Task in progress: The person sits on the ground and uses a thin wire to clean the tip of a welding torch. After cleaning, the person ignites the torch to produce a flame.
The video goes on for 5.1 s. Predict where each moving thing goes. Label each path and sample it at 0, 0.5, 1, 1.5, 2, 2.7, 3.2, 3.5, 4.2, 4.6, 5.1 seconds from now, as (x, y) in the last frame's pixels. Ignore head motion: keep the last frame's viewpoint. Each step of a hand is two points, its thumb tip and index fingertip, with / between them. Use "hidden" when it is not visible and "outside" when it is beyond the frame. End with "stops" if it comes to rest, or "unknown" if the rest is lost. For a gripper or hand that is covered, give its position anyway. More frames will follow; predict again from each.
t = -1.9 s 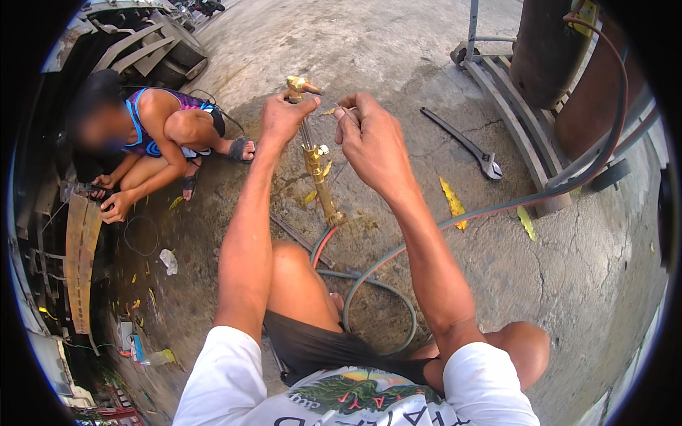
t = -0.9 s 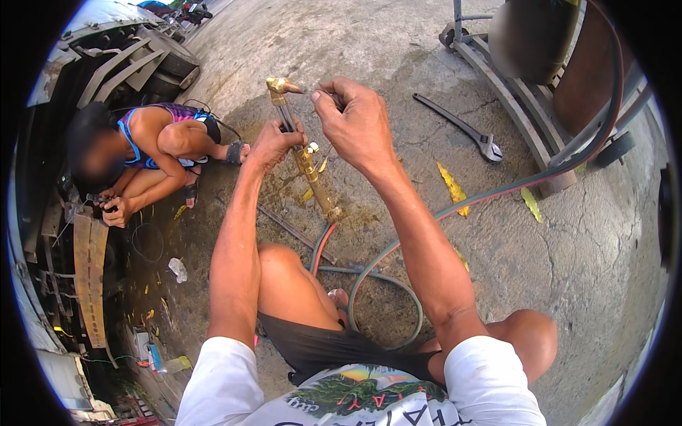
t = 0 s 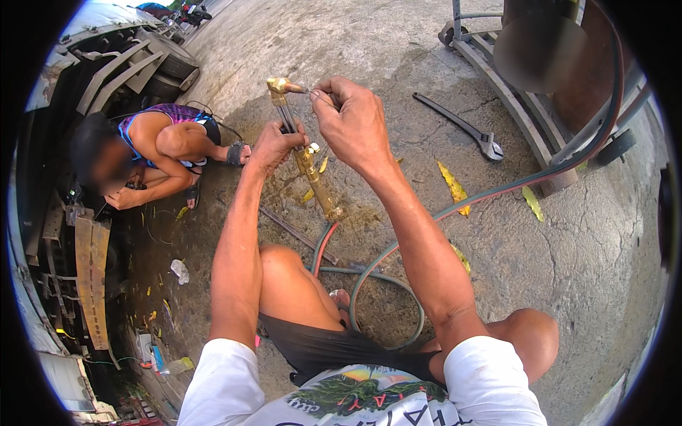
brass cutting torch: (304, 157) (309, 155) (310, 154) (315, 155) (314, 155) (318, 152) (304, 153) (308, 156) stops
bunch of thin tip-cleaning wires: (328, 98) (326, 98) (339, 93) (369, 129) (350, 87) (353, 93) (361, 97) (346, 100) (341, 101) (343, 99) (338, 93)
left hand: (307, 139)/(302, 136) (315, 139)/(310, 137) (321, 139)/(309, 136) (323, 139)/(312, 134) (319, 139)/(313, 136) (323, 126)/(311, 135) (305, 127)/(300, 134) (312, 132)/(306, 138) (312, 135)/(305, 139) stops
right hand: (319, 96)/(319, 97) (322, 110)/(332, 104) (334, 94)/(341, 98) (346, 82)/(341, 94) (338, 93)/(345, 107) (346, 94)/(351, 105) (349, 92)/(351, 101) (335, 98)/(331, 100) (331, 99)/(331, 101) (335, 99)/(334, 100) (337, 98)/(344, 100)

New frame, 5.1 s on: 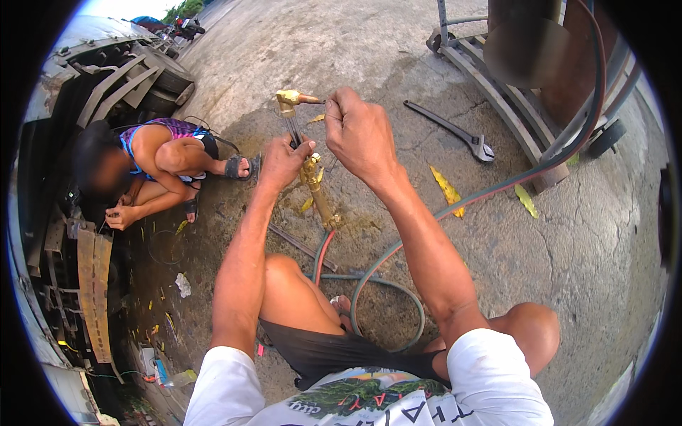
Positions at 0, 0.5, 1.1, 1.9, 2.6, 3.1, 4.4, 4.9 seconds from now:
bunch of thin tip-cleaning wires: (331, 104) hidden hidden hidden hidden hidden (374, 139) (358, 102)
right hand: (330, 109)/(337, 111) (331, 118)/(337, 113) (341, 118)/(345, 114) (339, 111)/(344, 112) (342, 116)/(348, 110) (337, 111)/(343, 110) (354, 101)/(351, 111) (365, 105)/(370, 103)

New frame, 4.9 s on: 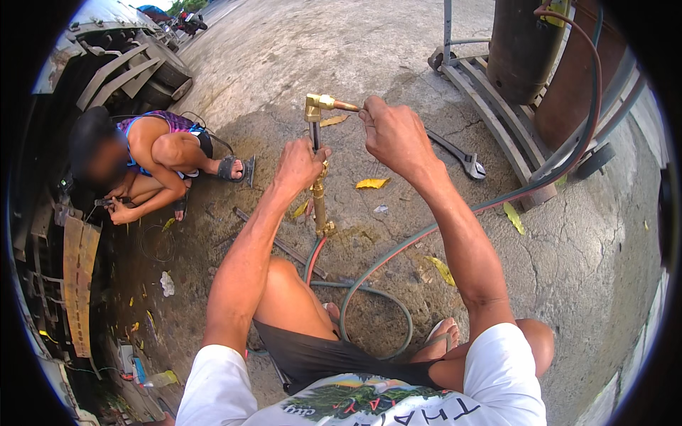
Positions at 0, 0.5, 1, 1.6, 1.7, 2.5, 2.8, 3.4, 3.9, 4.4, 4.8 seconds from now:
brass cutting torch: (318, 171) (318, 170) (291, 170) (304, 177) (304, 178) (311, 185) stops
bunch of thin tip-cleaning wires: (364, 115) (365, 112) (438, 135) (414, 142) (413, 143) (409, 149) (405, 150) (405, 151) (409, 145) (406, 129) (407, 130)
left hand: (326, 152)/(316, 154) (327, 151)/(318, 154) (292, 141)/(286, 150) (305, 157)/(298, 163) (310, 157)/(301, 166) (325, 167)/(310, 173) stops
right hand: (370, 118)/(375, 117) (361, 112)/(372, 118) (432, 90)/(422, 100) (431, 87)/(416, 94) (432, 86)/(418, 94) (430, 87)/(414, 93) (429, 87)/(415, 93) (429, 87)/(415, 93) (425, 89)/(410, 97) (428, 93)/(402, 98) (433, 95)/(407, 96)

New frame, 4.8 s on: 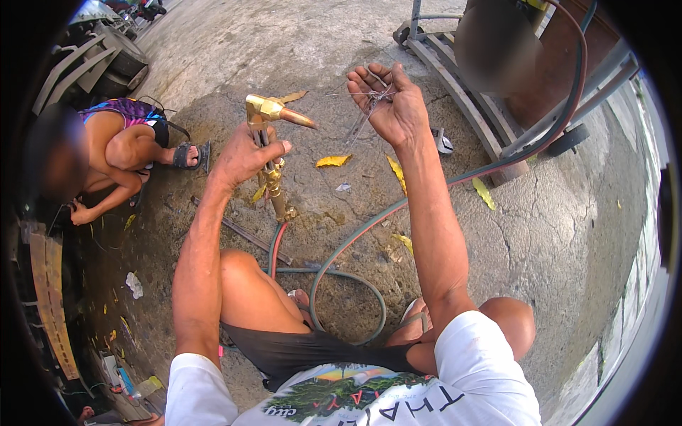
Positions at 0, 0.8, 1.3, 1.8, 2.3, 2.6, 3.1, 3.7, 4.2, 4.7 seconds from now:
bunch of thin tip-cleaning wires: (372, 103) (374, 108) (380, 124) (378, 128) (375, 132) (373, 138) (337, 98) (310, 106) (301, 107) (301, 106)
left hand: (287, 146)/(272, 156) (289, 148)/(272, 156) (288, 144)/(274, 155) (289, 145)/(274, 155) (292, 144)/(276, 154) (291, 143)/(276, 151) (272, 136)/(259, 149) (267, 131)/(254, 146) stops
right hand: (401, 67)/(372, 68) (402, 60)/(389, 69) (406, 56)/(402, 75) (406, 54)/(405, 76) (406, 55)/(410, 83) (388, 60)/(378, 82) (315, 98)/(325, 112) (301, 111)/(302, 110) (296, 112)/(295, 114) (298, 110)/(295, 112)

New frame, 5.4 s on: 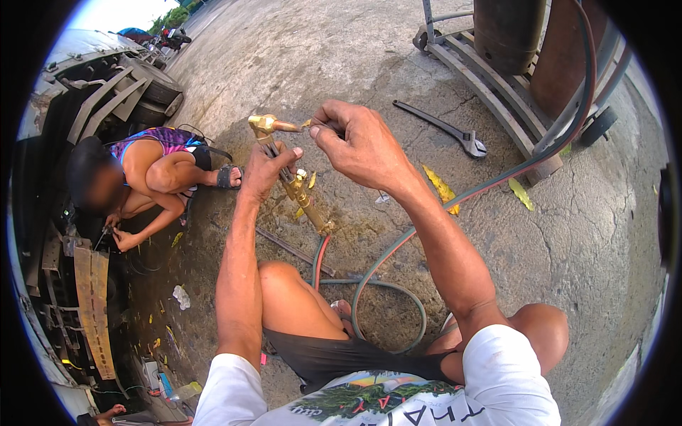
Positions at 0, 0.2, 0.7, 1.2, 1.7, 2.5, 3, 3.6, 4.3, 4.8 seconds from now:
bunch of thin tip-cleaning wires: (323, 127) (322, 127) (324, 127) (322, 125) (325, 122) (350, 123) (392, 116) (326, 124) (340, 124) (354, 121)
left hand: (299, 152)/(290, 165) (299, 152)/(289, 166) (300, 151)/(289, 164) (307, 147)/(296, 163) (307, 146)/(294, 163) (320, 144)/(305, 163) (310, 144)/(298, 161) (313, 149)/(299, 166) (312, 149)/(301, 163) (301, 145)/(291, 159)
right hand: (320, 131)/(321, 131) (320, 132)/(321, 132) (320, 130)/(322, 133) (326, 130)/(333, 127) (325, 132)/(338, 126) (347, 123)/(352, 130) (329, 139)/(333, 130) (331, 136)/(338, 133) (335, 128)/(341, 133) (361, 116)/(360, 123)

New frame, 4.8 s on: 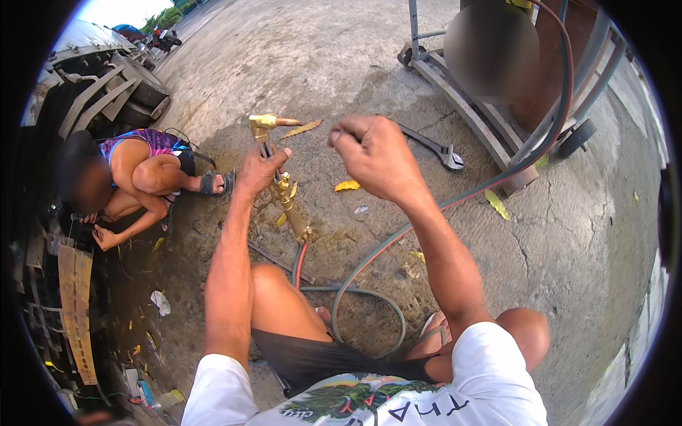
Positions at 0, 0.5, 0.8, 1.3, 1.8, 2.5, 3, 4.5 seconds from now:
bunch of thin tip-cleaning wires: (341, 132) (309, 133) (295, 140) (298, 138) (298, 137) (301, 137) (310, 131) (354, 170)
left hand: (288, 153)/(277, 166) (279, 160)/(269, 173) (279, 160)/(270, 172) (282, 159)/(271, 172) (284, 159)/(272, 171) (285, 159)/(275, 171) (292, 158)/(281, 172) (305, 159)/(290, 172)
right hand: (348, 127)/(346, 134) (307, 135)/(309, 139) (295, 145)/(294, 152) (297, 142)/(296, 148) (299, 142)/(298, 147) (302, 141)/(299, 144) (316, 140)/(321, 142) (330, 131)/(337, 144)

